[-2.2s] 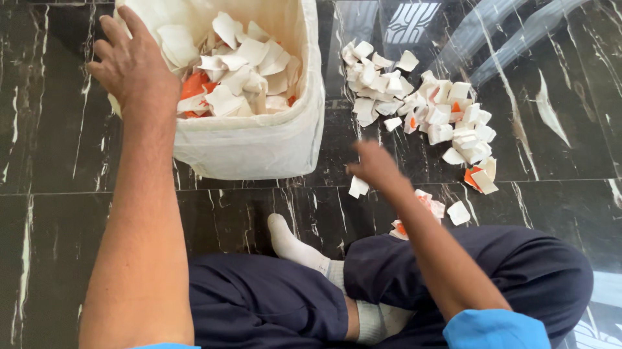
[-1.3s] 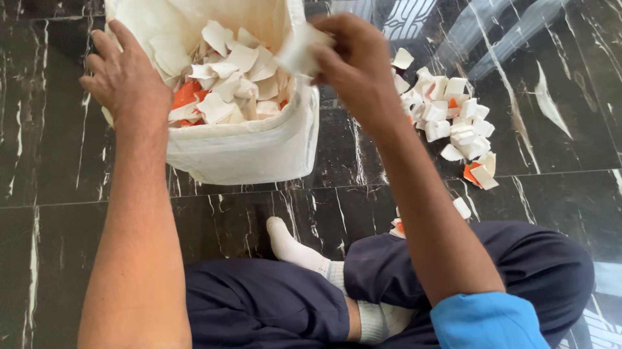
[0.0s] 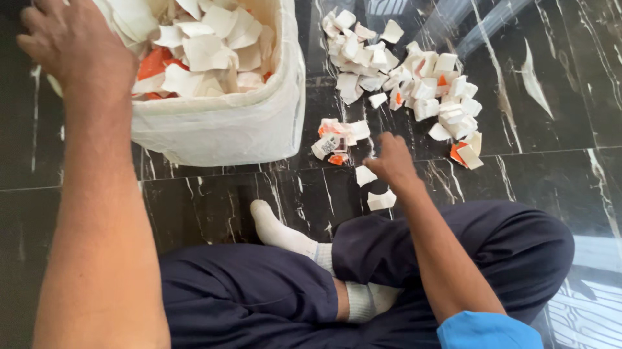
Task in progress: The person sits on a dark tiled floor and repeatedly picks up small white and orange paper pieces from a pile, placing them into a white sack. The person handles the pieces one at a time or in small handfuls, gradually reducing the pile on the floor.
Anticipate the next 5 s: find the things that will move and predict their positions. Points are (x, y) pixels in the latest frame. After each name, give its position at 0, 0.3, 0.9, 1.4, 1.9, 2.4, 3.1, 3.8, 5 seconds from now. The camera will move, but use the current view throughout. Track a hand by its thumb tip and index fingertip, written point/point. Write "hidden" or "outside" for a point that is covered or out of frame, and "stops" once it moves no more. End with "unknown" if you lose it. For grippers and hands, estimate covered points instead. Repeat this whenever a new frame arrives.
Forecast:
white paper piece: (381, 200) (380, 200) (351, 96) (222, 52) (222, 52) (222, 52) (222, 52) (222, 52) hidden
small orange paper piece: (337, 159) (337, 159) (337, 159) (337, 159) (332, 161) (338, 165) (214, 11) stops
left hand: (129, 56)/(70, 5) (111, 52)/(79, 18) (128, 57)/outside (130, 62)/outside (115, 51)/outside (128, 60)/outside (138, 64)/outside (122, 58)/outside (136, 56)/outside
right hand: (365, 167)/(381, 142) (377, 208)/(402, 177) (369, 104)/(369, 98) (340, 75)/(348, 69) (333, 166)/(341, 149) (336, 167)/(337, 164) (348, 90)/(353, 86) (370, 171)/(375, 167) (357, 160)/(370, 146)

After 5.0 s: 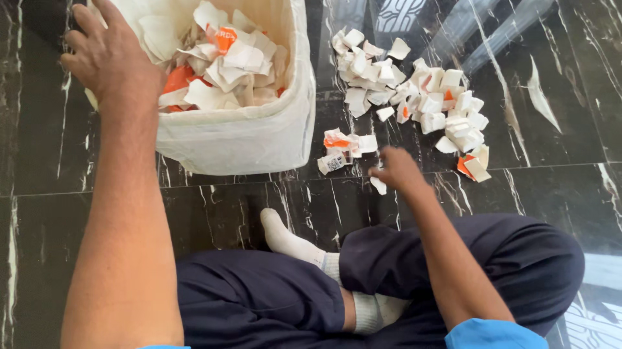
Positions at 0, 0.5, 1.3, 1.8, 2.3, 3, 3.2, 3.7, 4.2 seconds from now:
white paper piece: (378, 184) (376, 163) (247, 60) stops
orange and white paper piece: (336, 140) (336, 140) (336, 140) (335, 156) (335, 157) (345, 83) (263, 48) (180, 93) (180, 93)
right hand: (368, 170)/(381, 157) (373, 152)/(376, 151) (340, 150)/(341, 127) (349, 156)/(348, 152) (339, 159)/(342, 151) (351, 70)/(361, 75) (296, 38)/(298, 23) (361, 158)/(361, 139) (368, 155)/(367, 152)

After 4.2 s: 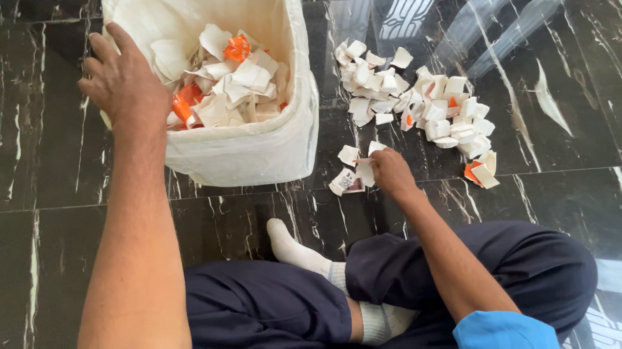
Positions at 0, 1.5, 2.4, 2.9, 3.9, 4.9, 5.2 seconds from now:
paper piece with QR code: (342, 181) (335, 176) (333, 55) hidden hidden hidden hidden
white paper piece with orange edge: (365, 172) (205, 50) (205, 50) hidden hidden hidden hidden
white paper piece: (348, 155) (348, 155) (348, 155) (348, 155) hidden hidden (355, 83)
left hand: (162, 94)/(101, 24) (154, 52)/(105, 23) (149, 52)/(106, 26) (153, 50)/(109, 24) (156, 49)/(113, 24) (153, 50)/(107, 23) (152, 53)/(106, 28)
right hand: (371, 163)/(370, 161) (342, 182)/(344, 171) (336, 67)/(338, 60) (354, 189)/(357, 174) (365, 114)/(366, 104) (353, 169)/(361, 157) (364, 92)/(365, 78)

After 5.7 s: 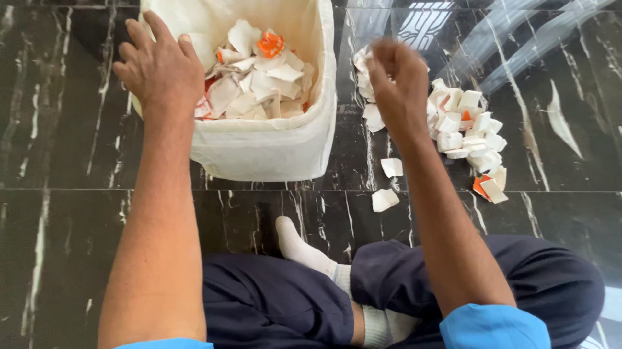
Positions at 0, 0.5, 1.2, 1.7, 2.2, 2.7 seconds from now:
white paper piece: (392, 168) (388, 167) (307, 20) hidden hidden hidden
white paper piece: (385, 200) (385, 200) (385, 200) (384, 200) (393, 145) (297, 90)
left hand: (184, 41)/(143, 13) (187, 43)/(145, 14) (185, 37)/(143, 9) (188, 42)/(148, 15) (187, 41)/(146, 14) (195, 40)/(160, 15)
right hand: (373, 62)/(374, 54) (388, 175)/(392, 167) (310, 38)/outside (386, 207)/(394, 181) (404, 147)/(402, 142) (364, 52)/(364, 39)

